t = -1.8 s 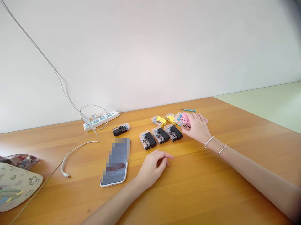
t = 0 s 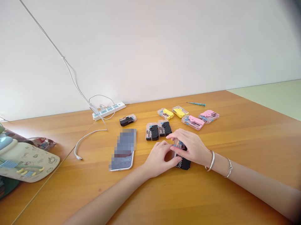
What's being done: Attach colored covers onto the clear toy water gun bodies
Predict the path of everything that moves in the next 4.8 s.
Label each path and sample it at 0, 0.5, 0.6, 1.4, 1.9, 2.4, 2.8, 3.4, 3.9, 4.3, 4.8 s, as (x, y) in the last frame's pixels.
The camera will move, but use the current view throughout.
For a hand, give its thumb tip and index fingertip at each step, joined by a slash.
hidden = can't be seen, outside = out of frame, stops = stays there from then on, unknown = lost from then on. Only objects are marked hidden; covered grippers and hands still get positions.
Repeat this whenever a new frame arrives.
clear toy water gun body: (179, 152) (167, 140) (167, 140) (171, 145) (168, 149) (165, 147) (167, 147) (166, 142) (166, 141) (165, 145) (164, 144)
black water gun cover: (185, 159) (175, 141) (176, 142) (183, 137) (176, 138) (173, 137) (175, 137) (177, 134) (177, 134) (179, 139) (181, 141)
left hand: (180, 157)/(178, 156) (171, 143)/(170, 134) (172, 144)/(170, 133) (174, 146)/(173, 137) (171, 143)/(171, 137) (167, 140)/(168, 137) (168, 140)/(170, 139) (166, 137)/(168, 132) (167, 137)/(165, 128) (165, 139)/(169, 135) (162, 136)/(167, 134)
right hand: (172, 146)/(168, 140) (171, 147)/(168, 133) (173, 146)/(169, 134) (182, 130)/(178, 122) (179, 129)/(176, 128) (174, 143)/(170, 132) (173, 143)/(174, 134) (174, 138)/(175, 131) (176, 136)/(174, 130) (179, 142)/(178, 141) (183, 142)/(181, 142)

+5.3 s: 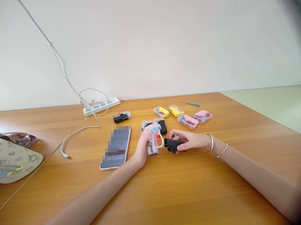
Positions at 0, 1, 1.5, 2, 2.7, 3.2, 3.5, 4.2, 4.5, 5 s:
clear toy water gun body: (153, 138) (159, 145) (165, 150) (156, 166) stops
black water gun cover: (174, 146) (174, 148) (174, 148) (174, 148) (176, 144) (166, 138) (165, 139) (165, 139) (164, 138) (165, 134)
left hand: (153, 130)/(155, 132) (161, 134)/(162, 135) (167, 141)/(167, 135) (157, 152)/(158, 154) (172, 149)/(170, 149) (164, 138)/(163, 144) (163, 136)/(161, 145) (163, 135)/(163, 144) (161, 134)/(165, 140) (164, 137)/(166, 142)
right hand: (176, 150)/(172, 141) (174, 136)/(174, 136) (172, 135)/(173, 134) (172, 134)/(173, 131) (173, 130)/(173, 129) (172, 135)/(167, 138) (166, 142)/(164, 138) (168, 140)/(163, 138) (170, 139)/(163, 139) (171, 135)/(169, 133)

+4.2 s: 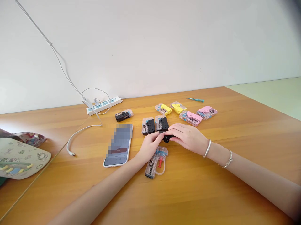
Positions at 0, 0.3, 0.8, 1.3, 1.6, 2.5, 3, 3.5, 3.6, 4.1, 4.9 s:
black water gun cover: (167, 136) (166, 136) (167, 131) (163, 126) (164, 127) (166, 133) (167, 131) (167, 131) (167, 131) (167, 131) (171, 133)
small black round cap: hidden hidden (169, 135) (166, 131) (167, 132) (173, 137) (176, 140) (169, 147) (169, 147) (174, 140) (174, 139)
left hand: (164, 133)/(165, 142) (163, 132)/(167, 138) (166, 135)/(168, 140) (163, 131)/(164, 136) (164, 134)/(165, 138) (166, 139)/(161, 147) (166, 137)/(165, 143) (166, 137)/(167, 142) (166, 137)/(167, 142) (167, 139)/(168, 142) (171, 142)/(169, 145)
right hand: (170, 137)/(165, 135) (172, 137)/(165, 136) (173, 132)/(171, 131) (174, 135)/(170, 136) (172, 133)/(171, 131) (173, 135)/(172, 137) (180, 138)/(179, 141) (173, 146)/(171, 144) (171, 147)/(169, 144) (174, 141)/(174, 141) (174, 140)/(177, 139)

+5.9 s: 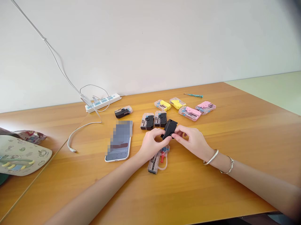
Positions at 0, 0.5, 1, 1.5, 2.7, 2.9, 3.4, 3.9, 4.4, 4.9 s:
clear toy water gun body: (158, 159) (158, 159) (158, 159) (158, 159) (158, 159) (158, 159) (158, 159) (158, 159) (161, 159) (164, 135)
black water gun cover: (170, 129) (170, 129) (171, 131) (172, 134) (170, 137) (171, 138) (173, 138) (182, 131) (180, 134) (179, 131)
left hand: (170, 137)/(169, 141) (170, 137)/(168, 141) (165, 132)/(172, 128) (170, 135)/(173, 129) (168, 134)/(169, 137) (169, 135)/(168, 139) (171, 135)/(174, 135) (164, 158)/(163, 138) (163, 159)/(166, 143) (167, 131)/(167, 127)
right hand: (172, 134)/(175, 138) (173, 134)/(176, 137) (178, 131)/(175, 131) (182, 129)/(175, 127) (176, 134)/(173, 134) (176, 133)/(175, 130) (175, 132)/(174, 129) (180, 122)/(177, 123) (175, 134)/(173, 127) (178, 134)/(170, 123)

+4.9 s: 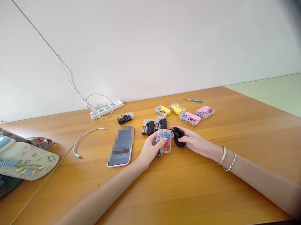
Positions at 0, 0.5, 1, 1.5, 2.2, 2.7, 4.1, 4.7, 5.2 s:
clear toy water gun body: (163, 141) (159, 140) (159, 140) (159, 142) (164, 143) (165, 147) (165, 146) (165, 147) (167, 145)
black water gun cover: (179, 137) (177, 138) (179, 138) (176, 142) (176, 148) (178, 148) (176, 153) (177, 153) (177, 148)
left hand: (167, 137)/(167, 133) (162, 134)/(163, 132) (160, 135)/(161, 133) (162, 136)/(161, 134) (166, 141)/(165, 136) (167, 143)/(168, 139) (167, 143)/(167, 139) (168, 144)/(168, 142) (167, 144)/(166, 138)
right hand: (177, 140)/(169, 129) (174, 141)/(171, 129) (174, 145)/(170, 132) (173, 142)/(169, 133) (170, 148)/(167, 141) (171, 145)/(166, 136) (169, 150)/(167, 147) (169, 151)/(167, 149) (171, 146)/(169, 139)

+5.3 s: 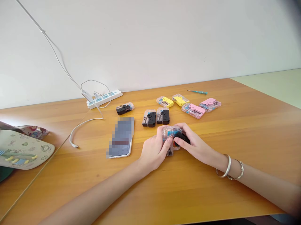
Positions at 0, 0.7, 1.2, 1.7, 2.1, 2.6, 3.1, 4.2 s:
clear toy water gun body: (170, 137) (175, 133) (172, 131) (169, 131) (171, 132) (169, 131) (180, 120) (176, 114)
black water gun cover: (182, 139) (184, 140) (181, 137) (179, 136) (178, 138) (177, 136) (188, 126) (179, 115)
left hand: (171, 136)/(168, 129) (178, 145)/(176, 140) (173, 138)/(174, 133) (172, 139)/(169, 139) (174, 140)/(173, 139) (173, 137)/(170, 130) (172, 139)/(178, 140) (171, 145)/(178, 140)
right hand: (176, 138)/(172, 130) (180, 129)/(173, 127) (179, 128)/(173, 125) (176, 136)/(174, 127) (175, 139)/(172, 128) (173, 147)/(166, 127) (186, 127)/(175, 117) (181, 126)/(175, 118)

